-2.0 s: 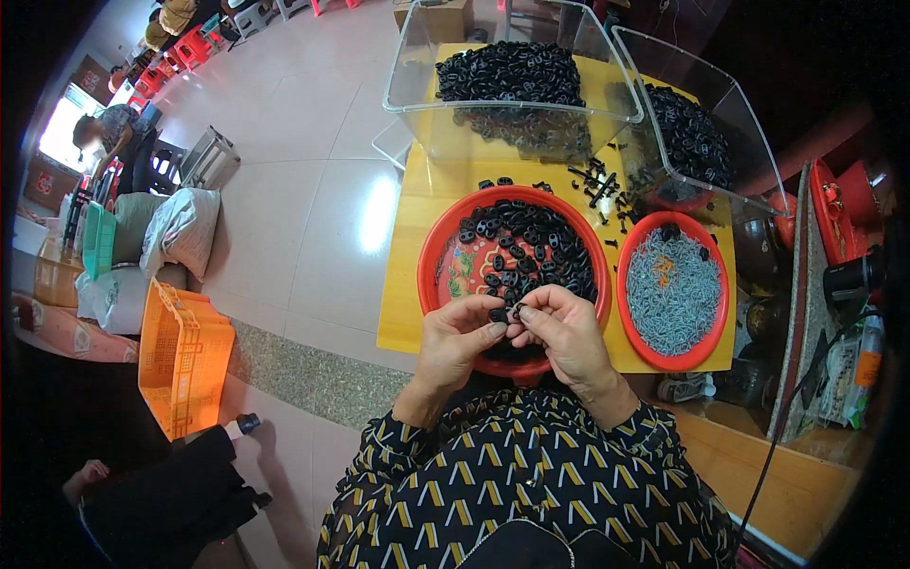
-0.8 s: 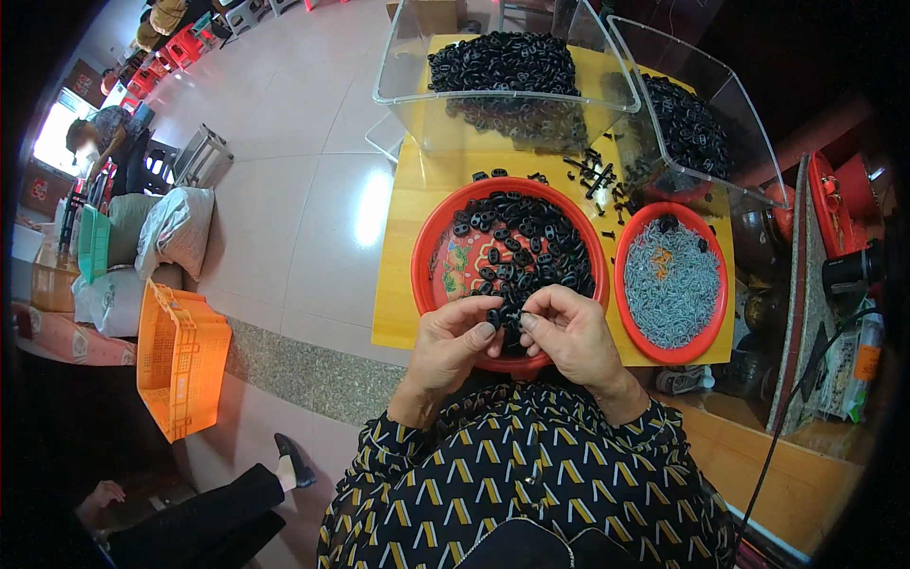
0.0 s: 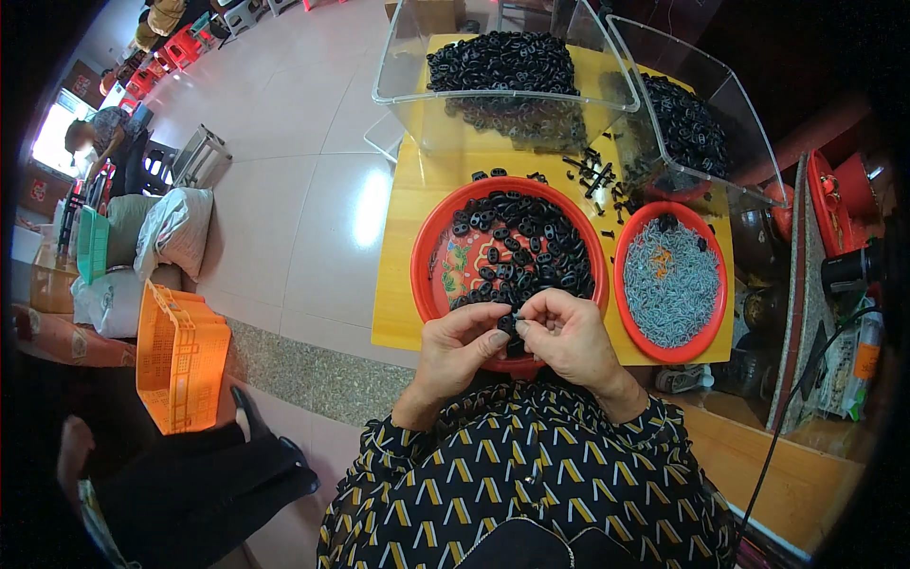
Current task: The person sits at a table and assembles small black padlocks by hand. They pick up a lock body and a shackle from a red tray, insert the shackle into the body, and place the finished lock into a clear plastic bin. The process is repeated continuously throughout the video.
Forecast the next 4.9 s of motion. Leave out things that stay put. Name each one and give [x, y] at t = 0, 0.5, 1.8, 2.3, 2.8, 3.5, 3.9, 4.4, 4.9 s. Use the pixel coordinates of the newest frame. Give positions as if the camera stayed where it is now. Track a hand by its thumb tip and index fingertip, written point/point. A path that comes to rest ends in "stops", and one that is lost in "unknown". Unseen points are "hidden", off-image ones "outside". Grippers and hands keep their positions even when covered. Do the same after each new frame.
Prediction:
left hand: [503, 335]/[506, 307] [505, 337]/[511, 312] [506, 333]/[508, 303] [514, 346]/[516, 314] outside [413, 532]/[423, 497] [330, 403]/[319, 359] [338, 314]/[336, 295] [408, 290]/[412, 274]
right hand: [520, 326]/[522, 323] [521, 326]/[516, 316] [530, 318]/[520, 323] [534, 327]/[531, 334] [661, 238]/[648, 229] [559, 259]/[559, 253] [542, 266]/[541, 254] [521, 278]/[522, 270] [505, 273]/[506, 262]

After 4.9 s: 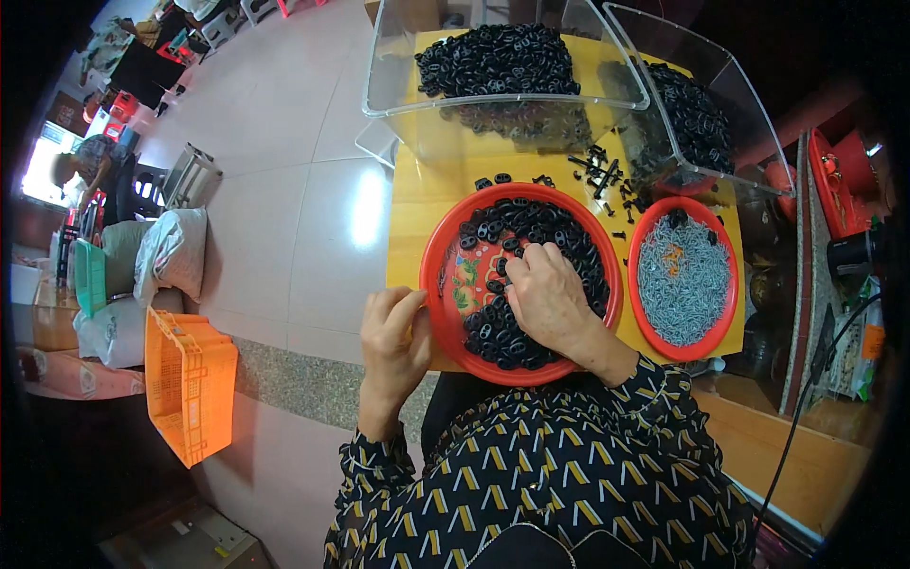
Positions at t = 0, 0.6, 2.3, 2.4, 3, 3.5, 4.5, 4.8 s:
left hand: [420, 311]/[423, 295] [469, 263]/[460, 258] [503, 326]/[506, 321] [502, 326]/[506, 320] [500, 331]/[506, 327] [500, 330]/[506, 329] [506, 332]/[509, 326] [509, 331]/[514, 327]
right hand: [518, 285]/[518, 273] [513, 291]/[513, 280] [546, 330]/[541, 326] [547, 328]/[541, 327] [535, 332]/[526, 314] [543, 326]/[541, 322] [528, 337]/[526, 338] [527, 336]/[526, 338]

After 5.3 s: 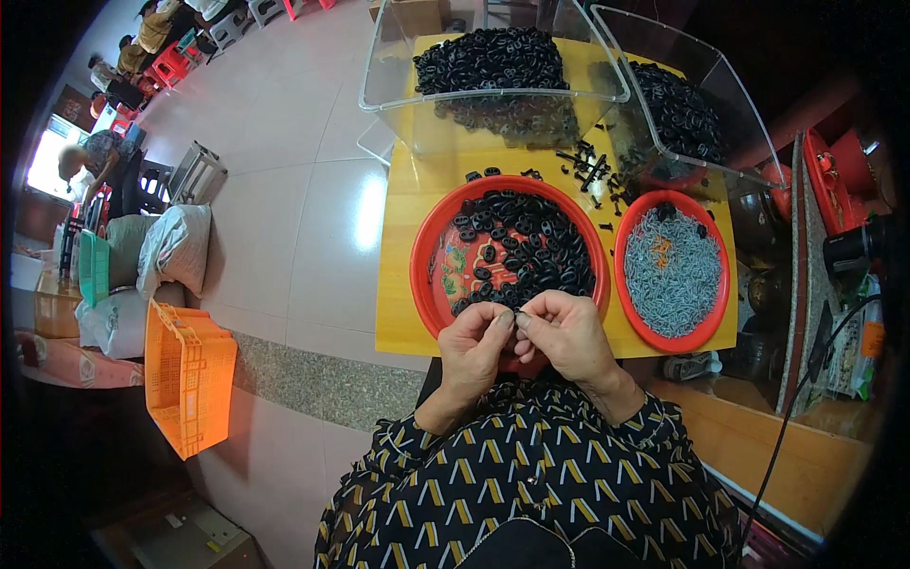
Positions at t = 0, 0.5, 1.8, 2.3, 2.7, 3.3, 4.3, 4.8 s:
black plastic shackle piece: [516, 314] [522, 293] [519, 290] [515, 293] [512, 307] [512, 312] [510, 323] [513, 323]
black plastic lock body: hidden hidden [500, 292] [497, 303] [495, 305] [500, 310] [504, 321] [508, 321]
small metal spring: [515, 313] [524, 293] hidden hidden hidden hidden hidden hidden
left hand: [506, 317]/[510, 317] [488, 271]/[485, 264] [488, 296]/[492, 285] [496, 317]/[498, 289] [491, 320]/[491, 290] [503, 327]/[501, 296] [505, 330]/[506, 303] [507, 329]/[509, 304]
right hand: [520, 314]/[518, 321] [533, 295]/[530, 301] [528, 286]/[522, 282] [525, 292]/[519, 288] [520, 310]/[519, 304] [519, 313]/[520, 312] [518, 318]/[515, 308] [513, 322]/[515, 310]

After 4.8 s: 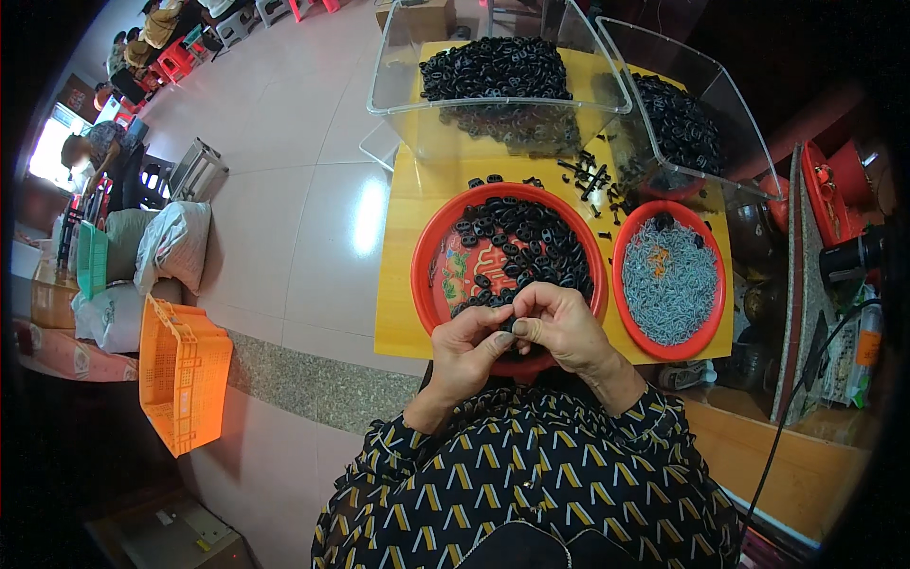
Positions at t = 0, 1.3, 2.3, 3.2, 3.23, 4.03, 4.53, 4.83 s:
left hand: [506, 333]/[509, 309] [505, 339]/[500, 311] [505, 335]/[501, 304] [446, 318]/[441, 294] [446, 317]/[441, 293] [481, 305]/[496, 282] [461, 296]/[470, 280] [469, 294]/[477, 282]
right hand: [513, 327]/[514, 315] [517, 321]/[514, 319] [530, 309]/[522, 310] [562, 231]/[563, 216] [553, 230]/[552, 213] [534, 241]/[526, 225] [543, 240]/[535, 228] [524, 248]/[518, 241]

